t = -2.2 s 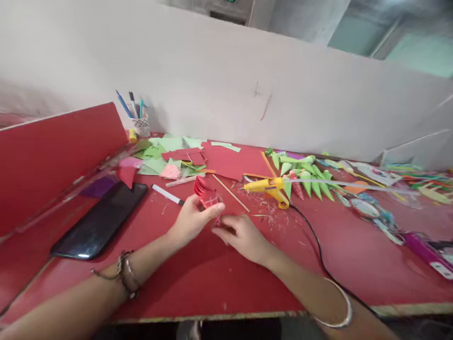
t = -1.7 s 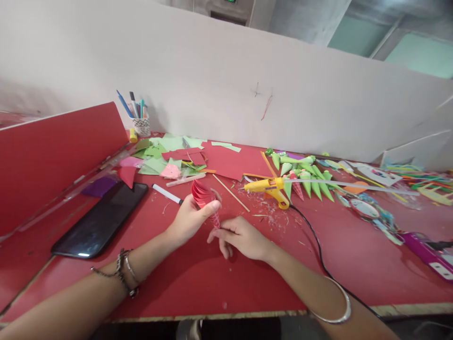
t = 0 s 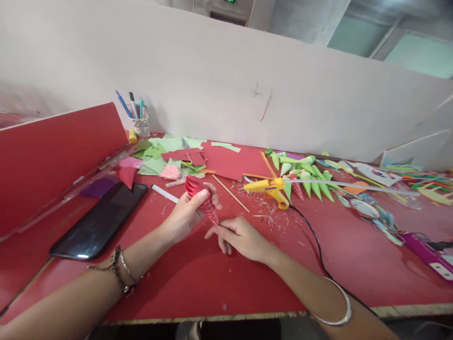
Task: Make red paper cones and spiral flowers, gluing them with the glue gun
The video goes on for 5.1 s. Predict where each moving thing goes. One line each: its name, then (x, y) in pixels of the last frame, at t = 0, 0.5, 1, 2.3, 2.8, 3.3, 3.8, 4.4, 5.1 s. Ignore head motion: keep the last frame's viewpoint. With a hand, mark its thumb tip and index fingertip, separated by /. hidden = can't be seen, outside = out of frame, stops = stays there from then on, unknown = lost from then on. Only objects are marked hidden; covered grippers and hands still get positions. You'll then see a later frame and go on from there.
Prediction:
stack of nested red paper cones: (202, 197) (208, 203) (204, 205) (211, 212) (208, 216) (214, 229) (220, 235) (219, 216) (215, 204)
left hand: (210, 191)/(214, 192) (226, 210)/(220, 206) (223, 211)/(221, 195) (221, 214)/(228, 214) (230, 232)/(218, 224) (234, 241)/(223, 228) (236, 257)/(230, 239) (229, 238)/(232, 217) (223, 210)/(224, 211)
right hand: (215, 228)/(203, 237) (213, 230)/(215, 238) (215, 228)/(217, 241) (218, 249)/(218, 265) (213, 234)/(211, 226) (214, 236)/(214, 214) (214, 242)/(218, 230) (218, 241)/(210, 258) (220, 224)/(207, 241)

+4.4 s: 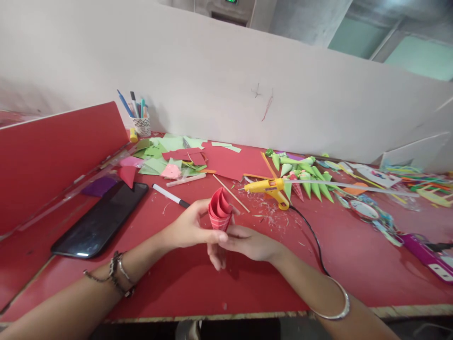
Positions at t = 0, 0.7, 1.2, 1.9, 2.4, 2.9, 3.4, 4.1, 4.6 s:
stack of nested red paper cones: (220, 215) (216, 204) (211, 202) (210, 196) (204, 193) (207, 194) (206, 193) (206, 193) (202, 199)
left hand: (230, 238)/(233, 216) (224, 209)/(224, 211) (221, 209)/(220, 209) (214, 197)/(216, 195) (208, 189)/(203, 195) (216, 197)/(210, 197) (213, 192)/(210, 196) (208, 189)/(215, 194) (215, 198)/(214, 190)
right hand: (218, 241)/(210, 257) (221, 224)/(208, 240) (220, 228)/(210, 250) (221, 219)/(211, 234) (217, 224)/(209, 240) (218, 222)/(205, 234) (217, 222)/(205, 238) (218, 221)/(205, 234) (215, 227)/(204, 238)

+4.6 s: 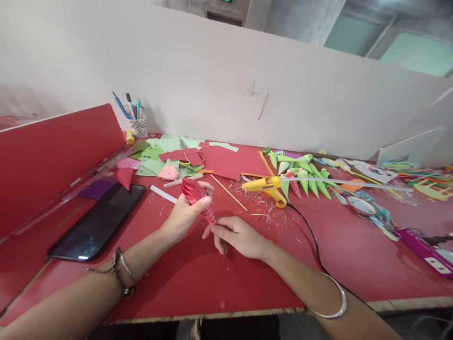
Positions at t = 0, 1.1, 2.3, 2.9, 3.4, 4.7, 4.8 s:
stack of nested red paper cones: (199, 199) (183, 188) (199, 208) (202, 210) (211, 212) (223, 203) (224, 201)
left hand: (212, 197)/(211, 190) (199, 184)/(201, 174) (212, 207)/(208, 207) (215, 210)/(212, 201) (222, 220)/(214, 179) (228, 232)/(224, 256) (226, 228)/(226, 252)
right hand: (212, 227)/(201, 237) (209, 234)/(204, 238) (211, 231)/(206, 241) (210, 235)/(208, 236) (210, 224)/(212, 197) (209, 205)/(212, 199) (217, 199)/(214, 194)

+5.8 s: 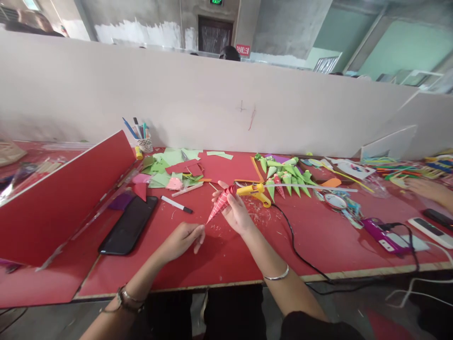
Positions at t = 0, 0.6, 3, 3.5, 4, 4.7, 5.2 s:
stack of nested red paper cones: (222, 201) (196, 214) (113, 187) (95, 195) stops
single small red paper cone: (141, 191) (141, 191) (141, 191) (141, 191) (141, 187) (167, 187) (183, 218)
left hand: (205, 226)/(201, 244) (202, 224)/(203, 218) (120, 193)/(119, 193) (125, 194)/(117, 192) (146, 191)/(134, 186) (163, 197)/(162, 189) (180, 227)/(180, 220)
right hand: (228, 195)/(221, 183) (203, 235)/(200, 196) (198, 229)/(199, 227) (197, 230)/(198, 228) (199, 229)/(196, 228) (200, 229)/(196, 229) (204, 226)/(198, 228)

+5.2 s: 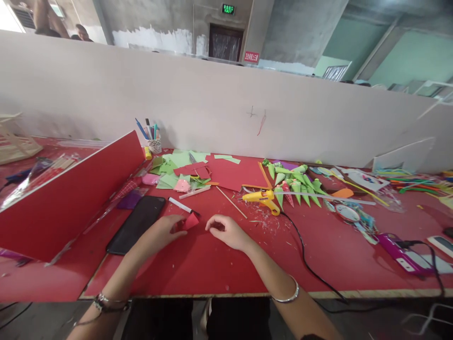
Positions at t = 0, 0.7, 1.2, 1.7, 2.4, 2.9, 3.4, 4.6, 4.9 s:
stack of nested red paper cones: (110, 201) (110, 201) (110, 201) (110, 201) (110, 201) (110, 201) hidden (132, 187) (125, 192)
single small red paper cone: (191, 221) (183, 209) (181, 209) (181, 210) (165, 184) stops
small red paper sheet: (226, 177) (226, 177) (226, 177) (222, 185) (215, 202) (224, 237) (229, 246) (224, 241) (224, 242)
left hand: (187, 230)/(187, 223) (181, 218)/(177, 216) (180, 218)/(176, 216) (179, 219)/(177, 216) (168, 195)/(162, 198) (166, 195)/(164, 187) unknown
right hand: (212, 231)/(207, 233) (252, 183)/(246, 184) unknown

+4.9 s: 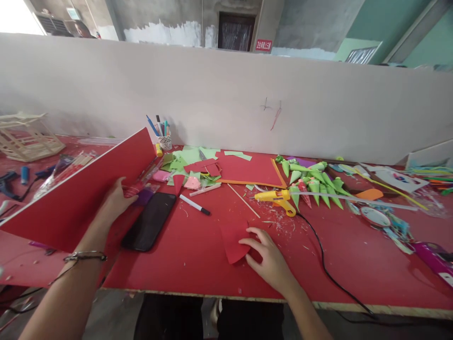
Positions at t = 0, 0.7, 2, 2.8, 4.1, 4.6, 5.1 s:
stack of nested red paper cones: (137, 188) (125, 197) stops
right hand: (251, 253)/(241, 243) (254, 250)/(240, 245) (247, 262)/(241, 255) (253, 252)/(249, 255) (251, 248)/(250, 251) (251, 248)/(252, 252) (254, 250)/(254, 252)

